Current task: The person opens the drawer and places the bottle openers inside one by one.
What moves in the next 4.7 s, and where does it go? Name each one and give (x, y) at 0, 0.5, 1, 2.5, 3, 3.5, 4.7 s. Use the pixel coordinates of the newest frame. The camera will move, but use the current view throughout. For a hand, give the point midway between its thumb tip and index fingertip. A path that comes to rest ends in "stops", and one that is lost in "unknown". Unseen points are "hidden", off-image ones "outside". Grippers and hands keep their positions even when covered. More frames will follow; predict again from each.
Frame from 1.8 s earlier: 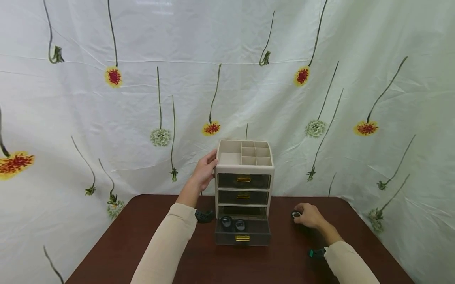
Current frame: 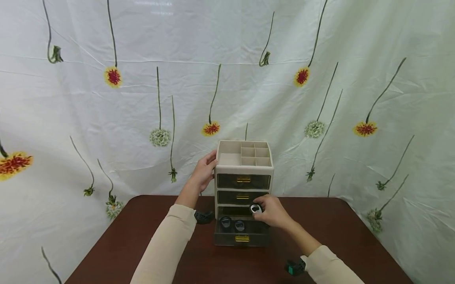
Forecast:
black bottle opener with metal ring: (256, 208) (252, 224) (252, 224) (252, 224) (252, 224) (252, 224) hidden
smoky plastic drawer with gold handle: (242, 236) (242, 236) (242, 236) (241, 233) (241, 230) (241, 227) (242, 217)
right hand: (244, 209) (242, 208) (239, 210) (234, 232) (233, 229) (233, 226) (233, 217)

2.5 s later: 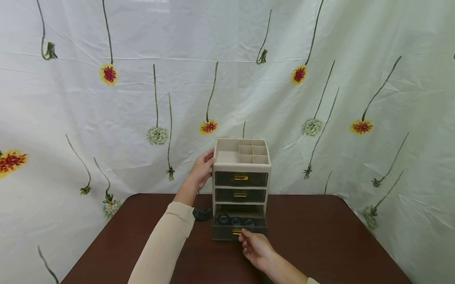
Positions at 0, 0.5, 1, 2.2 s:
smoky plastic drawer with gold handle: (239, 230) (239, 228) (239, 225) (239, 215)
right hand: (232, 230) (231, 227) (231, 223) (231, 214)

